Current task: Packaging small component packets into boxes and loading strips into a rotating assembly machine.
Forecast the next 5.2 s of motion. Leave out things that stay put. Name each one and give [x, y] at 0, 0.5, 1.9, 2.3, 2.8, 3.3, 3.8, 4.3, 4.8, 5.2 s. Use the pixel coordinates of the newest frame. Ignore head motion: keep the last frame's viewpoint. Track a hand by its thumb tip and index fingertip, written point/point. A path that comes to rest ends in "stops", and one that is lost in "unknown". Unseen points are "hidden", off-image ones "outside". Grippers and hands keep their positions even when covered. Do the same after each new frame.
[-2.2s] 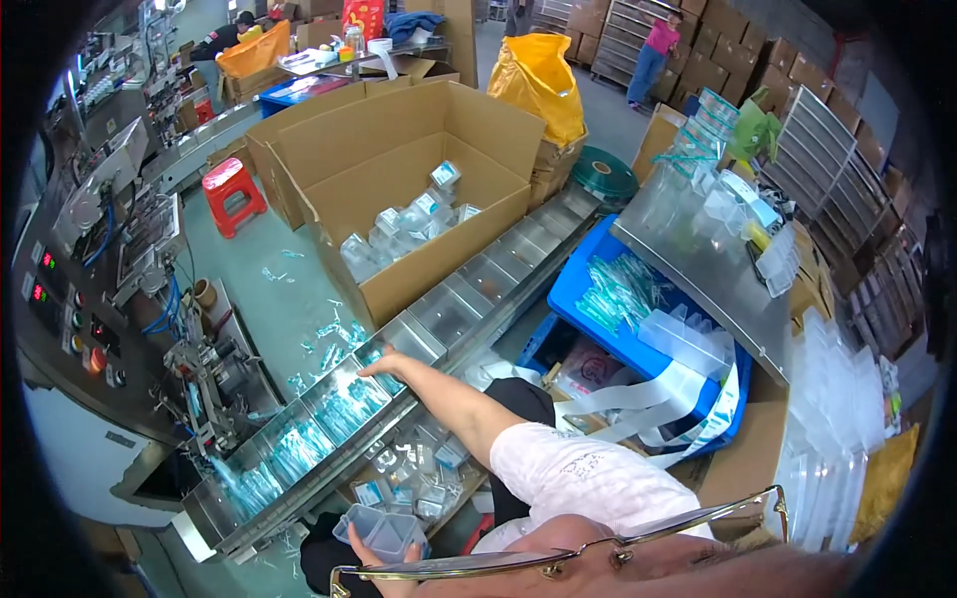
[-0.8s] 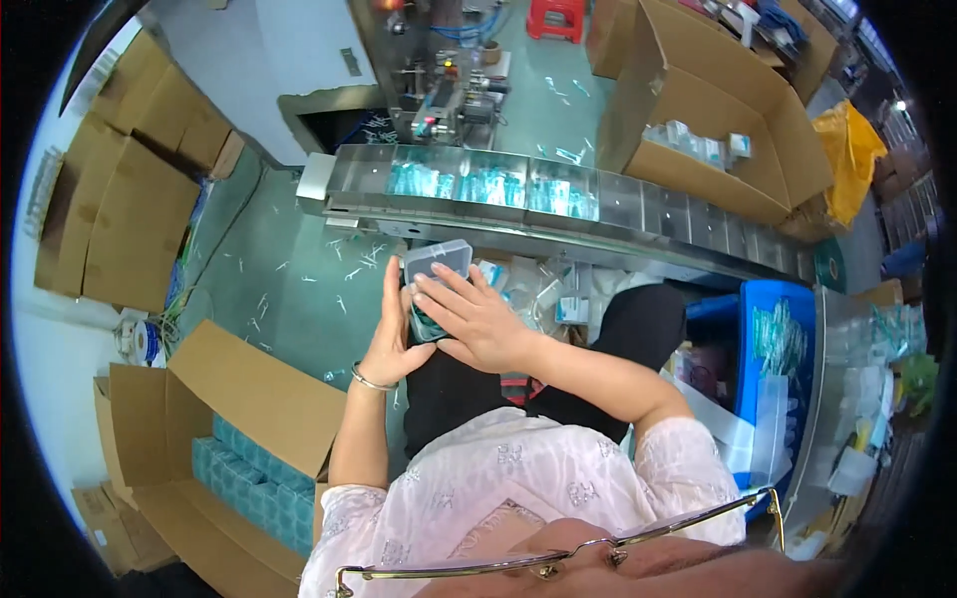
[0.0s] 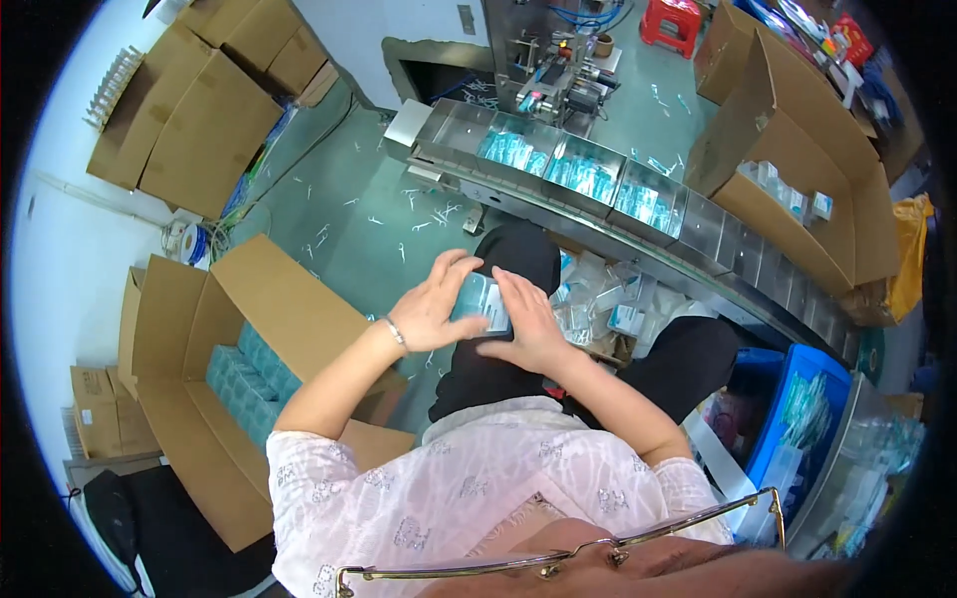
clear plastic box: [480, 303] [317, 303] hidden hidden hidden hidden hidden hidden hidden hidden
clear plastic box: hidden hidden [565, 289] [522, 283] [517, 278] [558, 257] [535, 251] [487, 243] [471, 295] [444, 265]
bunch of teal packets: [649, 208] [649, 208] [649, 208] [624, 209] [622, 205] [609, 218] [539, 272] [486, 271] hidden hidden
left hand: [477, 325]/[473, 262] [317, 325]/[294, 309] [569, 301]/[576, 250] [524, 305]/[517, 252] [518, 305]/[503, 251] [547, 288]/[551, 225] [526, 297]/[533, 247] [473, 293]/[456, 213] [467, 310]/[475, 250] [442, 288]/[436, 245]
right hand: [491, 343]/[501, 269] [576, 293]/[580, 253] [586, 297]/[583, 282] [622, 206]/[665, 205] [609, 188]/[635, 200] [601, 222]/[611, 194] [534, 302]/[567, 240] [498, 285]/[487, 247] [473, 308]/[483, 228] [445, 300]/[452, 264]

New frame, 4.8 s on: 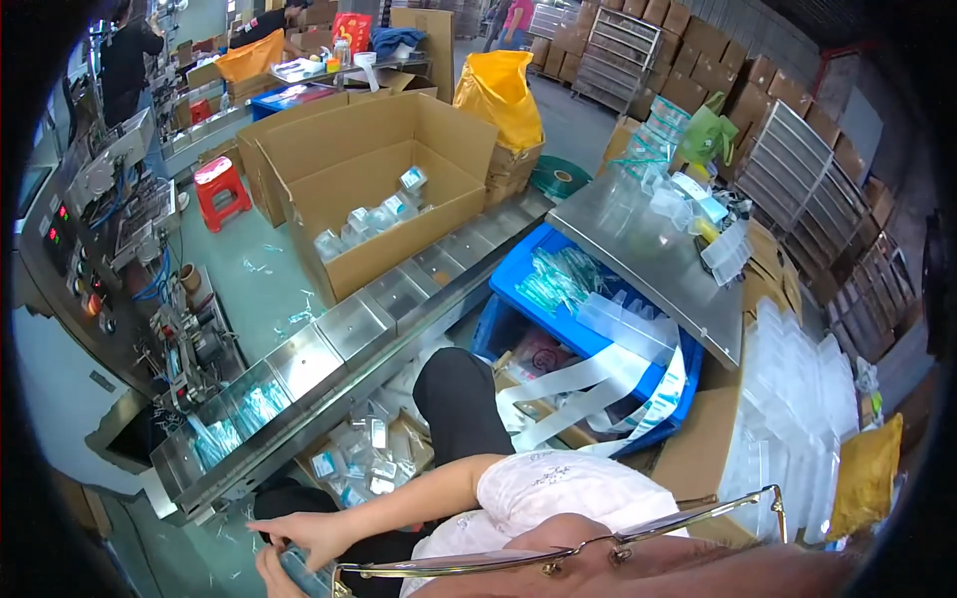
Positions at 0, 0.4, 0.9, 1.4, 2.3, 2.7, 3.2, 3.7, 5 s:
clear plastic box: [304, 570] [275, 572] outside hidden hidden hidden hidden hidden hidden
clear plastic box: hidden hidden hidden hidden [321, 470] [299, 508] [311, 540] [293, 494] [267, 533]
bunch of teal packets: [262, 404] [262, 404] [262, 404] [262, 404] [262, 404] [302, 378] [281, 388] [289, 437] [288, 552]
left hand: [319, 576]/[267, 547] [295, 583]/[257, 568] unknown
right hand: [314, 575]/[248, 534] [306, 586]/[276, 566] [355, 506]/[321, 503] [385, 443]/[368, 432] [340, 483]/[323, 469] [297, 388]/[308, 353] [263, 397]/[288, 369] [282, 439]/[267, 419] [292, 559]/[261, 551]

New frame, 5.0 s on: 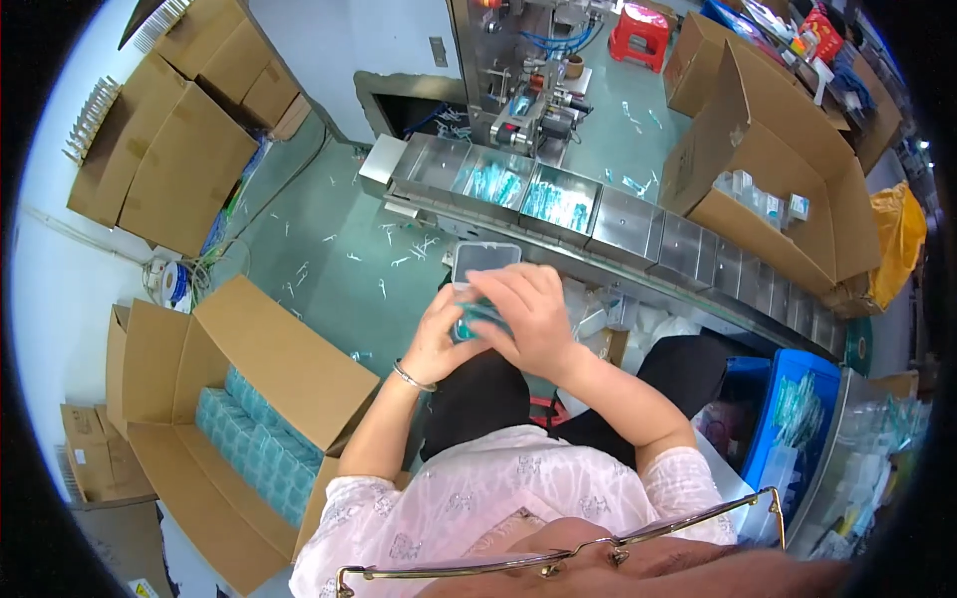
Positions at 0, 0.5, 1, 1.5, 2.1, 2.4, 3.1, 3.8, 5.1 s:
clear plastic box: [483, 287] [468, 292] [461, 325] [449, 343] [237, 404] hidden hidden hidden hidden
clear plastic box: hidden hidden hidden hidden hidden hidden hidden [481, 304] [476, 343]
left hand: [489, 339]/[486, 293] [480, 340]/[459, 283] [458, 345]/[430, 313] [444, 358]/[433, 305] [250, 407]/[223, 408] [263, 426]/[251, 414] [296, 347]/[271, 324] [454, 299]/[471, 271] [448, 365]/[459, 311]
right hand: [479, 328]/[470, 295] [486, 332]/[477, 295] [491, 324]/[501, 275] [464, 373]/[462, 304] [592, 308]/[586, 284] [618, 334]/[620, 315] [608, 329]/[621, 321] [540, 255]/[539, 245] [549, 189]/[566, 185]

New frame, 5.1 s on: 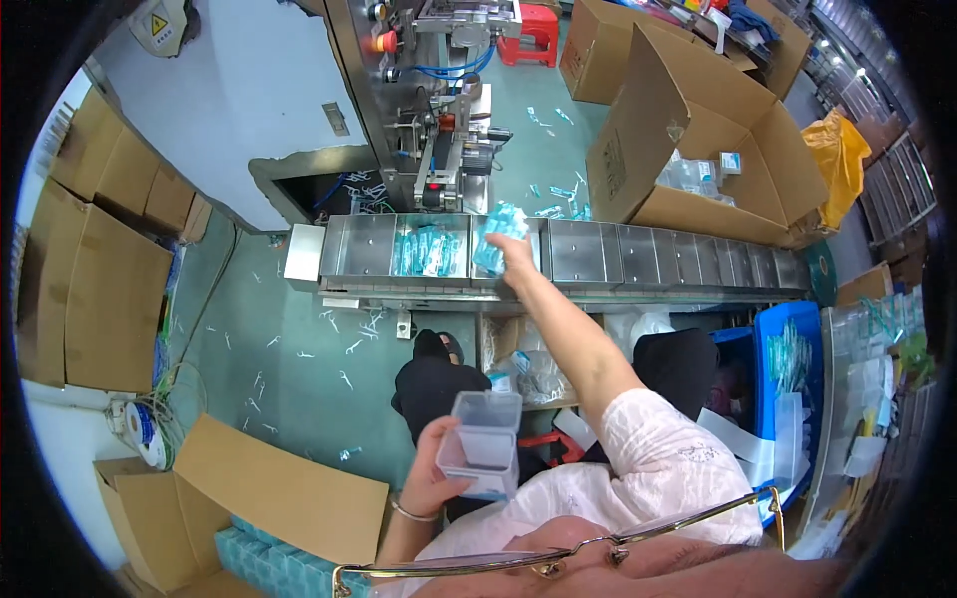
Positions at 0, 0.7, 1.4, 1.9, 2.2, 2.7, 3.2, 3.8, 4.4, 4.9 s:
clear plastic box: [481, 446] [513, 402] [474, 390] [456, 401] [447, 406] [463, 449] [433, 445] [239, 544] hidden hidden
bunch of teal packets: [499, 239] [514, 427] [481, 411] [467, 410] [459, 410] hidden hidden hidden hidden hidden
left hand: [465, 479]/[449, 416] [529, 447]/[499, 371] [497, 437]/[474, 407] [471, 451]/[401, 385] [461, 438]/[412, 401] [469, 482]/[453, 415] [436, 453]/[408, 419] [252, 543]/[227, 535] [235, 422]/[223, 414] [355, 466]/[334, 447]
right hand: [485, 239]/[500, 226] [508, 453]/[526, 391] [498, 480]/[467, 440] [492, 461]/[458, 436] [492, 428]/[488, 390] [491, 461]/[468, 392] [451, 460]/[425, 414] [583, 338]/[577, 320] [642, 339]/[643, 327] [683, 529]/[666, 531]

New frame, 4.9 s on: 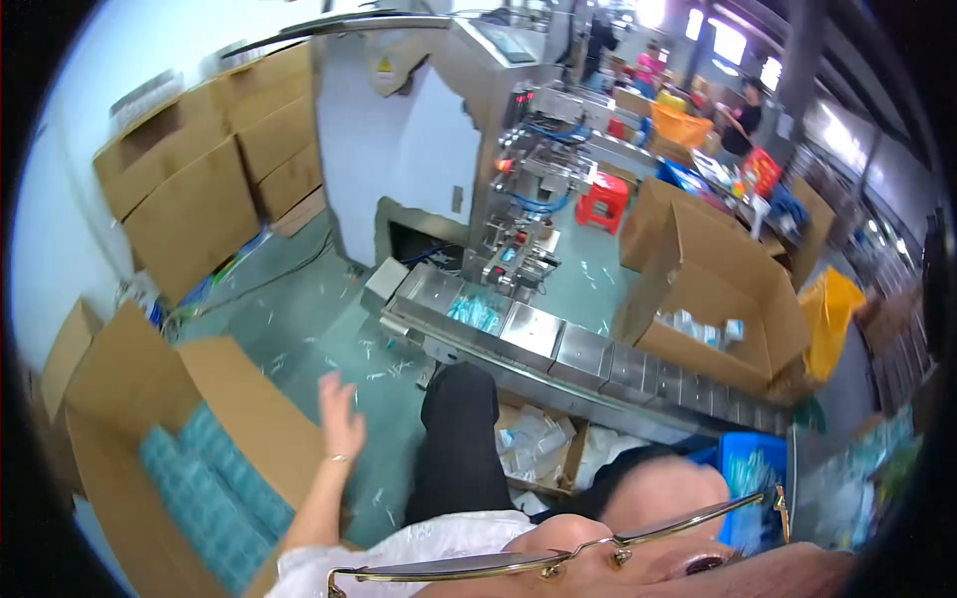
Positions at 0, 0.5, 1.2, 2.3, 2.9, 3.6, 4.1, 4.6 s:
row of white strips: hidden hidden [331, 27] [331, 27] [335, 32] [311, 18] [241, 25] outside
thin metal rod: hidden hidden hidden [346, 63] [362, 56] [331, 43] [257, 48] outside
left hand: [354, 415]/[352, 386] [468, 435]/[471, 424] [440, 411]/[444, 388] [289, 53]/[299, 51] [319, 51]/[318, 50] [303, 30]/[305, 29] [276, 28]/[280, 25] outside
right hand: [616, 442]/[602, 432] [606, 471]/[591, 464] [495, 270]/[488, 263] [414, 50]/[425, 45] [404, 34]/[402, 29] [375, 4]/[379, 5] [212, 26]/[218, 32] unknown

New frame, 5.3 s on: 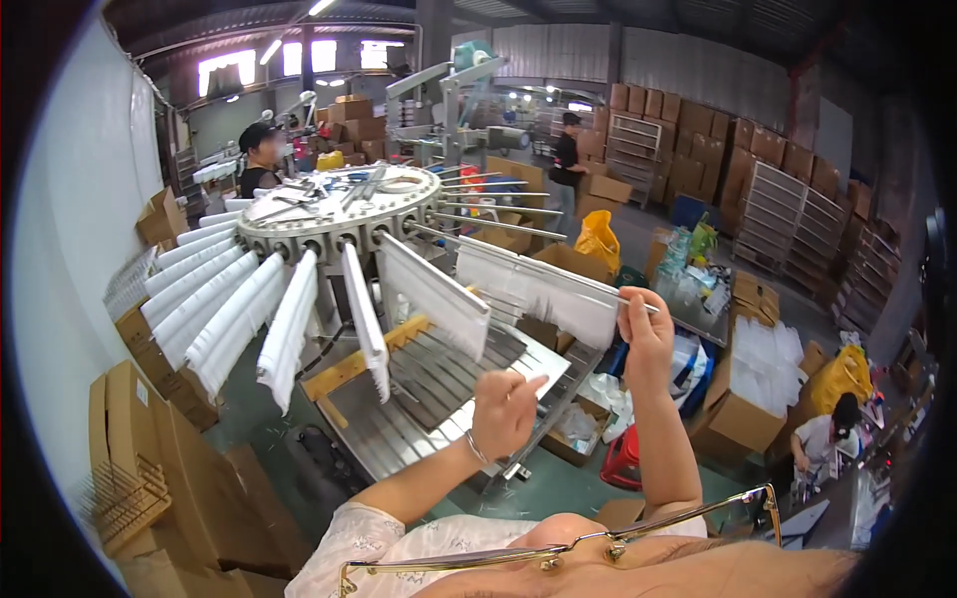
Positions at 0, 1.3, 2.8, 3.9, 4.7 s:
row of white strips: [538, 292] [478, 268] [461, 265] stops
thin metal rod: [546, 271] hidden hidden [489, 411] [491, 415]
left hand: [532, 395]/[544, 376] [443, 466]/[447, 461] [438, 471]/[441, 468] [426, 450]/[432, 426] [431, 459]/[435, 434]
right hand: [640, 296]/[625, 292] [610, 270]/[585, 290] [653, 290]/[628, 307] [542, 290]/[541, 286] [547, 289]/[544, 288]

